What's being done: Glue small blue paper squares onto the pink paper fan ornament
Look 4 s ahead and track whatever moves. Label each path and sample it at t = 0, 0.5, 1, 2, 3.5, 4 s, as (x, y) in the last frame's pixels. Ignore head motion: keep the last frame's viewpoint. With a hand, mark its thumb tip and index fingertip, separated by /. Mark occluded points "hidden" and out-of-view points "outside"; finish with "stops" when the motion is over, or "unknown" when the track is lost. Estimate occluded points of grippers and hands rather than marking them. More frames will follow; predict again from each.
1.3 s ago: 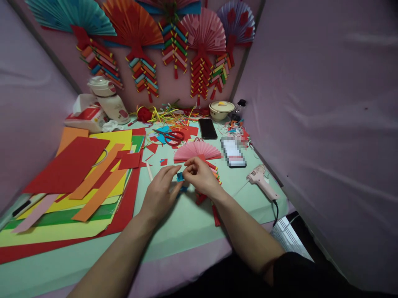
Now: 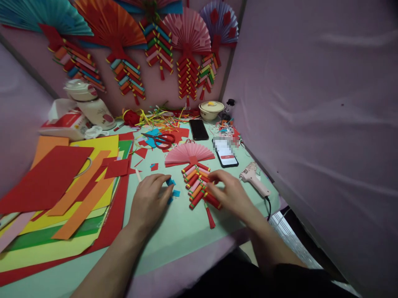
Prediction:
pink hot glue gun: (254, 178) (254, 178) (256, 170) (190, 151) (185, 161) (192, 157)
small blue paper square: (170, 182) (173, 182) (171, 181) (150, 160) (150, 162) (149, 165)
left hand: (172, 185)/(171, 177) (175, 186)/(174, 177) (173, 186)/(171, 177) (153, 159)/(151, 157) (148, 161)/(150, 161) (147, 163)/(150, 163)
right hand: (210, 182)/(208, 180) (253, 186)/(259, 175) (257, 178)/(258, 173) (186, 163)/(190, 162) (180, 178)/(180, 175) (185, 173)/(185, 171)

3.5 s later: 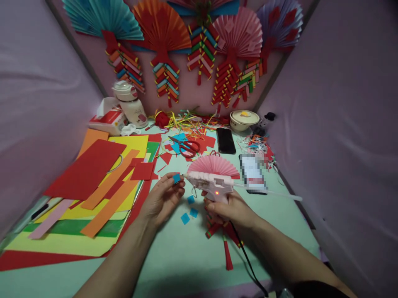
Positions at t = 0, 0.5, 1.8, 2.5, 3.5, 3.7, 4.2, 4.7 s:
pink hot glue gun: (213, 185) (222, 188) (219, 191) (215, 189) (218, 184) (217, 184) (217, 190) (215, 194)
left hand: (175, 179)/(176, 175) (174, 179)/(175, 177) (186, 185)/(183, 177) (184, 187)/(185, 178) (181, 179)/(175, 180) (180, 179)/(176, 179) (176, 183)/(176, 179) (180, 187)/(178, 182)
right hand: (206, 206)/(204, 198) (213, 203)/(211, 196) (212, 201)/(212, 189) (210, 201)/(211, 193) (208, 202)/(205, 192) (209, 203)/(205, 195) (209, 206)/(207, 203) (206, 208)/(209, 213)

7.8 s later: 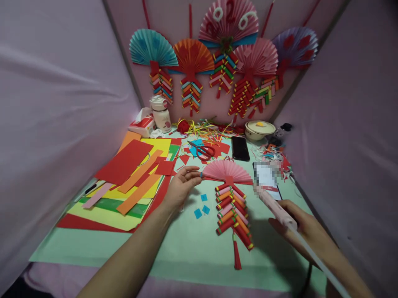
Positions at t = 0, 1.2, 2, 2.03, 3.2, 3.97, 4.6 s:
pink hot glue gun: (277, 209) (298, 229) hidden hidden hidden hidden hidden
small blue paper square: (201, 175) (214, 173) (215, 174) (215, 175) (214, 172) stops
left hand: (202, 178)/(197, 170) (217, 176)/(214, 163) (215, 179)/(215, 165) (215, 179)/(215, 165) (204, 177)/(208, 179) stops
right hand: (272, 218)/(271, 212) (299, 241)/(305, 230) (218, 173)/(222, 179) (218, 173)/(222, 179) (217, 171)/(220, 175) (218, 169)/(217, 171) (214, 177)/(213, 179)

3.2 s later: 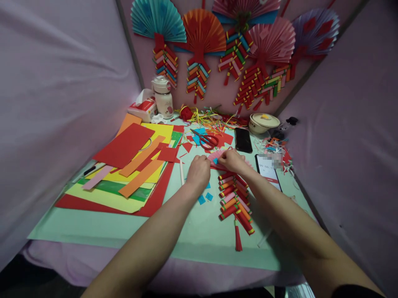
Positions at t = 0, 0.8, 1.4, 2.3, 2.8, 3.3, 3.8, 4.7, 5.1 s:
smartphone with white screen display: (268, 172) (268, 172) (268, 172) (268, 172) (270, 173) (242, 136) (241, 135) (244, 136) (244, 136)
right hand: (221, 160)/(223, 165) (222, 158)/(220, 160) (217, 165)/(215, 167) (264, 162)/(270, 156) (261, 172)/(278, 165) (236, 137)/(251, 129) (238, 138)/(237, 135) (221, 163)/(214, 162) (225, 161)/(216, 159)

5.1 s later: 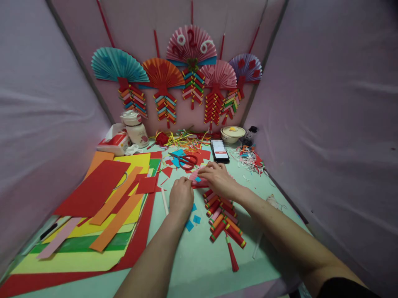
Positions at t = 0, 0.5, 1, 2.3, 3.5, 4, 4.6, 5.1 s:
pink hot glue gun: (272, 202) (272, 202) (272, 202) (272, 202) (272, 202) (272, 202) (279, 211) (272, 198)
small blue paper square: (194, 208) (194, 208) (194, 208) (194, 208) (204, 206) (205, 201) (205, 196) (198, 189)
left hand: (190, 184)/(193, 183) (187, 192)/(190, 188) (179, 201)/(183, 197) (186, 201)/(190, 199) (201, 205)/(202, 203) (211, 201)/(209, 203) (207, 196)/(203, 194) (196, 190)/(197, 190)
right hand: (205, 179)/(197, 179) (213, 200)/(209, 197) (212, 203)/(207, 198) (208, 209)/(205, 206) (207, 207)/(207, 208) (212, 201)/(213, 205) (275, 220)/(277, 211) (273, 209)/(270, 202)

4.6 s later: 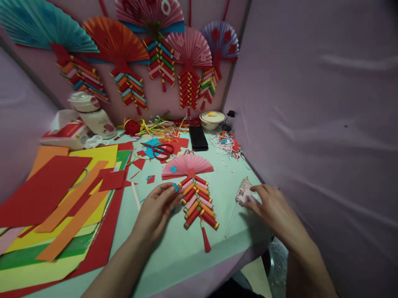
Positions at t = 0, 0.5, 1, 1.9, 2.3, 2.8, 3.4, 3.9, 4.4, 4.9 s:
pink hot glue gun: (246, 195) (243, 182) (191, 167) (193, 181) (194, 181) (195, 181) (194, 182) (194, 182) (194, 183) (237, 187)
small blue paper square: (176, 188) (167, 182) (160, 182) (161, 183) (162, 185) (162, 185) (160, 184) (160, 183) (157, 182) (162, 183)
left hand: (175, 188)/(172, 187) (164, 183)/(164, 183) (157, 184)/(155, 181) (159, 186)/(159, 180) (161, 185)/(162, 180) (161, 185)/(162, 180) (159, 185)/(158, 180) (158, 185)/(158, 179) (155, 183)/(154, 179) (163, 184)/(160, 182)
right hand: (244, 202)/(247, 194) (243, 192)/(242, 186) (189, 180)/(197, 186) (189, 194)/(194, 207) (191, 194)/(201, 209) (193, 194)/(203, 208) (192, 194)/(202, 208) (191, 193)/(202, 209) (192, 195)/(204, 209) (243, 194)/(241, 186)

